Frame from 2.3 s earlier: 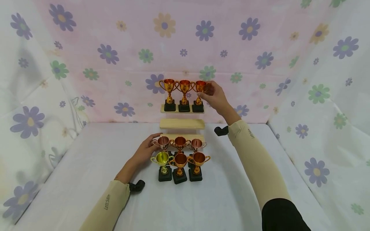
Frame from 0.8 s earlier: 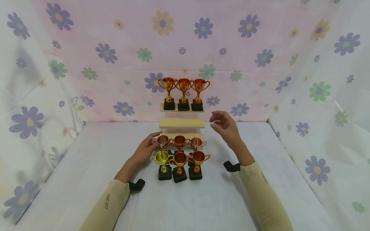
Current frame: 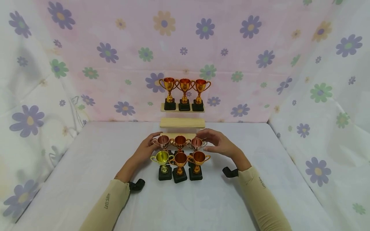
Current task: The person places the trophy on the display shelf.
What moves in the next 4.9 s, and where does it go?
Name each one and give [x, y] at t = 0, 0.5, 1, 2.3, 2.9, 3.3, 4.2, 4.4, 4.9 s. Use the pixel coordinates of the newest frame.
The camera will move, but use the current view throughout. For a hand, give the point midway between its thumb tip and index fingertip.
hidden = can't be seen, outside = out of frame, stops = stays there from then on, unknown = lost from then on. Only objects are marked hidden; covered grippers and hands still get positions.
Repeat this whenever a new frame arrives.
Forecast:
rose-gold trophy: [197, 144] [197, 144] [197, 145] [202, 138] [201, 131] [195, 122] [178, 113] [176, 113] [171, 112]
right hand: [196, 142] [193, 145] [193, 146] [198, 136] [197, 125] [192, 115] [175, 105] [173, 105] [168, 104]

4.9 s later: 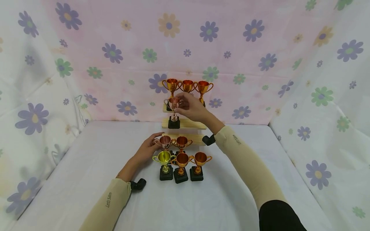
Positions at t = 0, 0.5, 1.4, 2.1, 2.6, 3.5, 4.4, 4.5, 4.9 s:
right hand: [171, 104] [168, 103] [168, 103] [184, 108] [194, 119] [200, 153] [195, 162] stops

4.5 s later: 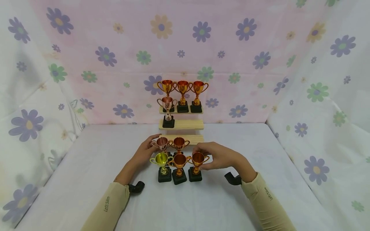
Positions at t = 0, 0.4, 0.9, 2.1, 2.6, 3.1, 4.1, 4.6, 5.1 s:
copper-orange trophy: [197, 167] [196, 167] [199, 165] [202, 149] [200, 138] [198, 130] [189, 115] [185, 114] [184, 113]
right hand: [192, 163] [192, 163] [194, 159] [198, 141] [199, 131] [196, 123] [185, 105] [182, 105] [180, 104]

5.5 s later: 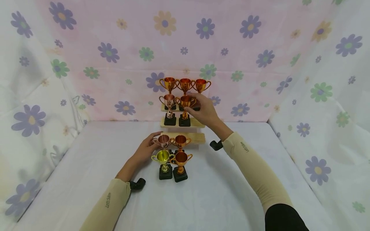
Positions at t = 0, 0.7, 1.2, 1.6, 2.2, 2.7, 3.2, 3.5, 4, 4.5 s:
right hand: [182, 101] [181, 100] [183, 101] [190, 105] [195, 118] [190, 128] [183, 136] [180, 140] [176, 143] [177, 143]

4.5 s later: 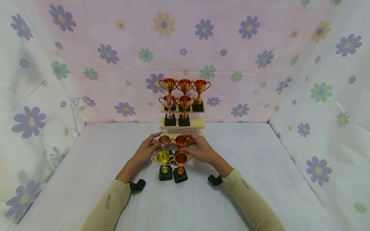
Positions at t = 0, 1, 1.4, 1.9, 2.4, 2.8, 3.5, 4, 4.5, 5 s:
copper-orange trophy: [181, 142] [187, 142] [191, 138] [195, 131] [199, 124] [202, 115] [201, 112] stops
right hand: [177, 143] [184, 137] [190, 131] [194, 124] [199, 116] [202, 108] [200, 105] stops

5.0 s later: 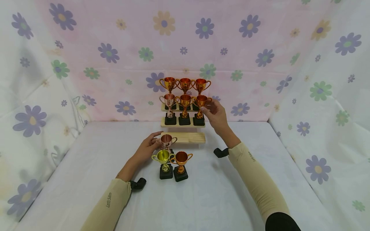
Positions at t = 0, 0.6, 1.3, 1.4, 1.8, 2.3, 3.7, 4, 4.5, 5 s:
copper-orange trophy: [181, 166] [181, 166] [181, 166] [181, 166] [181, 166] [181, 166] [185, 161] [185, 159] [188, 151] [187, 142]
right hand: [198, 105] [206, 109] [196, 129] [193, 131] [182, 148] [176, 159] [180, 155] [180, 151] [183, 143] [184, 135]

